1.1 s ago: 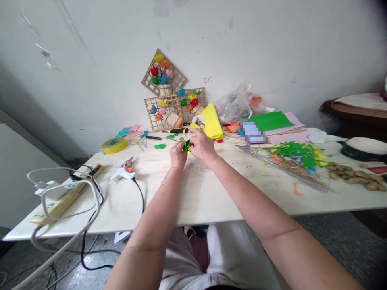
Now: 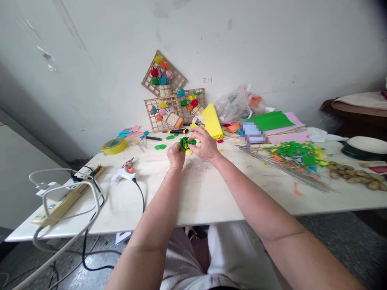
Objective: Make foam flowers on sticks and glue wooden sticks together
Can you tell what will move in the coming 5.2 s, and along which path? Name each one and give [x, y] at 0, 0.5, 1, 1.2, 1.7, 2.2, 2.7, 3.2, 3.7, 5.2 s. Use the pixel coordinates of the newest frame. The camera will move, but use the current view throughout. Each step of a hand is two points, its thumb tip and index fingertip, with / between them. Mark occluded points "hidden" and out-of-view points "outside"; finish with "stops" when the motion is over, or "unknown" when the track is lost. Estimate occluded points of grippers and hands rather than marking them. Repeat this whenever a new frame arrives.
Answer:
green foam flower on a stick: [186, 143] [187, 144] [185, 142] [178, 141] [156, 136] [158, 138] [160, 134] [164, 127] [162, 128] [182, 128]
left hand: [182, 147]/[181, 151] [182, 148]/[183, 151] [180, 146]/[179, 150] [174, 145]/[175, 147] [170, 132]/[167, 135] [167, 135]/[166, 137] [176, 137]/[177, 139] [181, 137]/[180, 141] [177, 136]/[178, 137] [185, 139]/[185, 141]
right hand: [192, 145]/[189, 142] [189, 149]/[188, 146] [194, 142]/[192, 140] [198, 143]/[194, 138] [195, 142]/[193, 134] [191, 148]/[191, 144] [189, 149]/[191, 155] [190, 152]/[191, 154] [184, 152]/[189, 159] [189, 145]/[191, 141]

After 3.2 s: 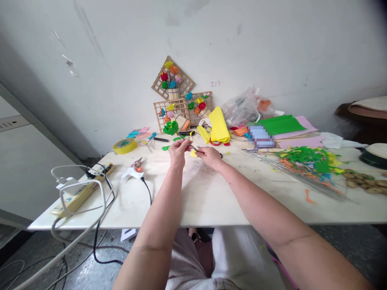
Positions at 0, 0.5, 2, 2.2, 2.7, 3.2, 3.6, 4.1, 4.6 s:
green foam flower on a stick: [172, 129] [171, 129] [189, 130] [194, 134] [199, 139] [201, 138] [170, 113] [113, 109] [79, 116]
left hand: [189, 139]/[188, 142] [185, 138]/[186, 139] [193, 141]/[193, 142] [192, 143]/[192, 146] [193, 145]/[194, 148] [193, 145]/[194, 146] [179, 129]/[183, 131] [134, 124]/[139, 128] [104, 134]/[113, 136]
right hand: [196, 153]/[197, 156] [191, 154]/[195, 160] [196, 147]/[198, 143] [198, 147]/[197, 141] [208, 133]/[203, 140] [208, 133]/[205, 141] [197, 152]/[198, 156] [150, 176]/[150, 173] unknown

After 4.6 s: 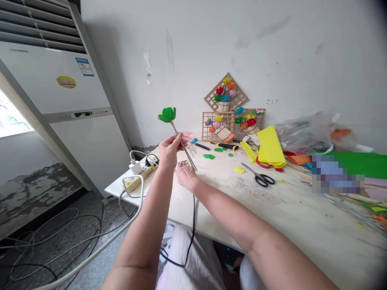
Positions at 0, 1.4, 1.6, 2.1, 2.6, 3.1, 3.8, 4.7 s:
green foam flower on a stick: [169, 117] [224, 147] stops
left hand: [182, 134]/[183, 136] [229, 161]/[228, 162] [230, 162]/[228, 163] [231, 163]/[230, 163] stops

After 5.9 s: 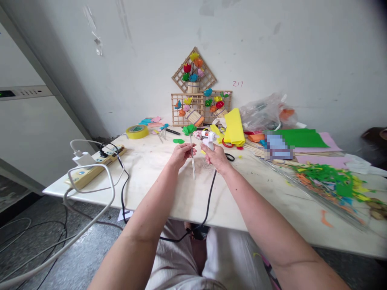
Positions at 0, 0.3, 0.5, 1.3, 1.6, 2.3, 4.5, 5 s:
green foam flower on a stick: [190, 130] [190, 130] [190, 130] [190, 131] [191, 130] [188, 130] [161, 103] [153, 100]
white hot glue gun: [207, 137] [206, 138] [206, 138] [206, 137] [206, 137] [209, 136] [189, 149] [172, 152]
left hand: [194, 145]/[195, 146] [194, 146]/[195, 146] [194, 146]/[196, 146] [194, 146]/[196, 146] [194, 146]/[196, 146] [192, 144]/[194, 145] [170, 120]/[173, 121] [165, 120]/[170, 122]
right hand: [201, 144]/[205, 151] [200, 144]/[205, 152] [200, 144]/[205, 151] [200, 144]/[205, 152] [200, 144]/[204, 151] [203, 143]/[206, 149] [188, 156]/[190, 149] unknown

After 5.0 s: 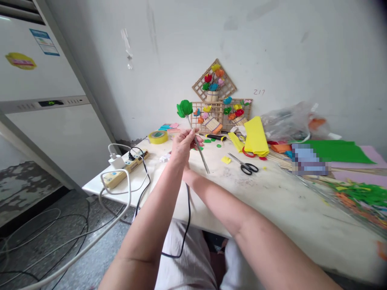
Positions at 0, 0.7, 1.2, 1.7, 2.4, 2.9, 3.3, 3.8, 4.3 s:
green foam flower on a stick: [186, 110] [194, 116] [211, 124] [229, 130] [216, 154] [212, 162] [211, 166] [213, 168] [214, 169]
white hot glue gun: [193, 158] [167, 161] stops
left hand: [196, 128]/[198, 131] [206, 130]/[207, 134] [227, 132]/[228, 136] [256, 151]/[257, 154] [254, 162]/[251, 160] [253, 160]/[251, 163] [250, 157]/[247, 162] [256, 157]/[249, 166] [257, 155]/[250, 162]

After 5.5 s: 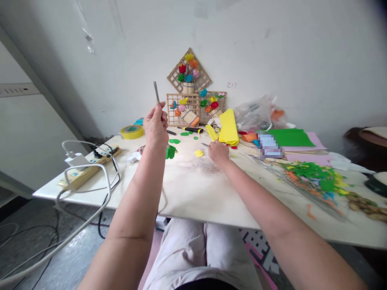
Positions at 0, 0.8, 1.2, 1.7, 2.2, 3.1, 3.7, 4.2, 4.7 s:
green foam flower on a stick: [171, 151] [125, 143] [152, 153] [168, 160] [165, 160] stops
white hot glue gun: [135, 155] [178, 135] [201, 123] [231, 136] [223, 142] [218, 147] stops
left hand: [159, 100]/[165, 103] [113, 73]/[125, 81] [154, 90]/[160, 97] [200, 138]/[200, 143] [197, 140]/[196, 144] [197, 143]/[196, 149] stops

